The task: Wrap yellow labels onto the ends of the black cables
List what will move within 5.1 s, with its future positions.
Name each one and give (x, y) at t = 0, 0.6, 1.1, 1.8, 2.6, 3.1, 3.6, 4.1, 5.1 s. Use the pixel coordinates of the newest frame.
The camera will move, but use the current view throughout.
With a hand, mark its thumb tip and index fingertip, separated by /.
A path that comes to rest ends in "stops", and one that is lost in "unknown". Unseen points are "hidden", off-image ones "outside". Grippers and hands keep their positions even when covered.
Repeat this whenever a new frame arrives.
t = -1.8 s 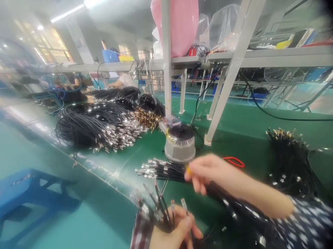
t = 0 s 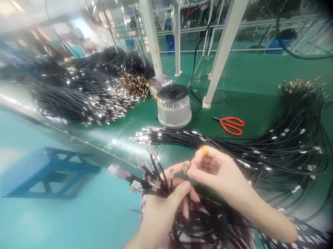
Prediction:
bunch of black cables: (164, 190) (165, 190) (166, 191) (165, 192) (160, 186) (160, 184) (160, 183) (161, 183) (161, 178)
yellow label: (186, 172) (187, 171) (187, 171) (187, 171) (184, 174) (183, 176) (183, 176) (184, 176) (182, 187)
yellow label: (204, 150) (205, 151) (206, 151) (205, 152) (203, 155) (204, 155) (205, 154) (209, 155) (191, 147)
left hand: (188, 180)/(185, 165) (190, 180)/(187, 166) (189, 180)/(187, 166) (189, 180)/(187, 166) (184, 174)/(185, 172) (189, 182)/(179, 178) (185, 178)/(182, 184) (189, 182)/(181, 183) (193, 183)/(186, 180)
right hand: (186, 170)/(199, 169) (186, 171)/(200, 170) (188, 172)/(201, 171) (186, 171)/(200, 170) (185, 174)/(199, 173) (187, 174)/(197, 174) (184, 173)/(201, 169) (186, 174)/(206, 171) (176, 167)/(182, 165)

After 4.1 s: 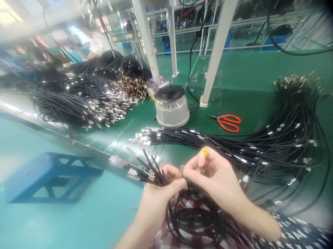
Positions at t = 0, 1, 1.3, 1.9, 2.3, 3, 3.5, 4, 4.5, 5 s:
bunch of black cables: (160, 181) (160, 176) (154, 169) (155, 167) (169, 181) (160, 175) (164, 181) (160, 180) (161, 184) (162, 184)
yellow label: (183, 174) (180, 183) hidden hidden hidden hidden hidden hidden hidden hidden
yellow label: (205, 152) (188, 145) (203, 147) (190, 200) (191, 138) (197, 159) (193, 172) (188, 171) (184, 170) (184, 169)
left hand: (187, 179)/(180, 181) (191, 180)/(184, 177) (173, 164)/(175, 167) (172, 158)/(177, 167) (196, 180)/(191, 175) (185, 169)/(181, 171) (190, 174)/(185, 181) (182, 170)/(178, 165) (185, 175)/(184, 166) (185, 176)/(186, 166)
right hand: (184, 171)/(203, 168) (174, 165)/(180, 162) (185, 179)/(191, 167) (188, 214)/(183, 216) (175, 163)/(183, 156) (195, 155)/(193, 176) (188, 162)/(203, 192) (190, 169)/(196, 161) (185, 172)/(194, 167) (184, 169)/(195, 165)

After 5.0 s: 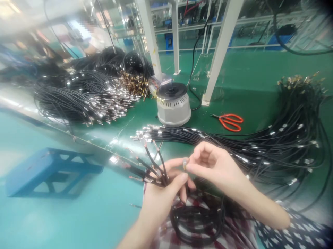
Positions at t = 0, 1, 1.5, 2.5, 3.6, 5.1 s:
bunch of black cables: (163, 181) (160, 175) (161, 176) (160, 175) (160, 178) (157, 172)
left hand: (187, 174)/(187, 164) (188, 172)/(181, 177) (187, 172)/(182, 173) (185, 171)/(185, 177) (183, 167)/(188, 174) (180, 164)/(180, 171)
right hand: (186, 166)/(196, 163) (186, 166)/(199, 160) (184, 165)/(203, 157) (183, 159)/(178, 159) (174, 150)/(177, 160) (155, 96)/(152, 99)

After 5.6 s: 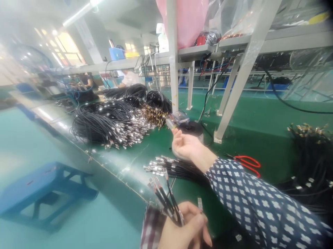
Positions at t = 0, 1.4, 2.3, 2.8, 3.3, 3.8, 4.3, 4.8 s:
bunch of black cables: (177, 218) (188, 227) (184, 226) (188, 240) (191, 242) (192, 243) (193, 244) (186, 232)
yellow label: hidden (231, 229) (216, 230) (216, 220) (216, 221) (216, 222) (216, 222) (212, 219)
left hand: (203, 213)/(200, 221) (220, 227)/(213, 219) (213, 220)/(210, 228) (216, 230)/(211, 209) (219, 233)/(213, 207) (220, 234)/(214, 207) (219, 233)/(213, 207) (211, 217)/(213, 209)
right hand: (178, 126)/(173, 128) (225, 200)/outside (216, 222)/(214, 202) (220, 225)/(222, 203) (219, 223)/(226, 206) (218, 221)/(226, 206) (219, 221)/(228, 207) (213, 221)/(224, 213)

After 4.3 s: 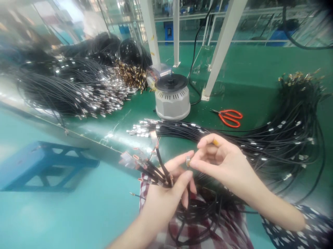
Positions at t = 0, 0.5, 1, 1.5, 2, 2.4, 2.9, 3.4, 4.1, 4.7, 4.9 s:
bunch of black cables: (166, 182) (160, 175) (158, 173) (156, 173) (157, 171) (156, 174) (156, 167) (153, 162) (151, 163) (156, 173) (161, 176)
yellow label: (189, 163) (185, 162) (182, 160) (180, 160) (180, 161) (179, 166) (177, 157) hidden hidden hidden hidden
yellow label: (215, 142) (209, 146) (209, 145) (210, 145) (205, 143) (198, 143) (199, 140) hidden hidden hidden hidden
left hand: (191, 171)/(190, 154) (185, 161)/(189, 155) (184, 165)/(181, 171) (183, 165)/(180, 170) (184, 166)/(180, 172) (184, 167)/(181, 177) (178, 160)/(181, 171) (168, 150)/(178, 153) (157, 148)/(173, 155) (180, 168)/(177, 168) (186, 169)/(183, 165)
right hand: (191, 162)/(201, 150) (185, 163)/(197, 156) (187, 155)/(194, 150) (183, 159)/(196, 152) (180, 159)/(198, 153) (179, 162)/(187, 150) (181, 151)/(187, 145) (184, 211)/(184, 216) (173, 205)/(183, 192) (184, 190)/(183, 168) (202, 192)/(180, 161)

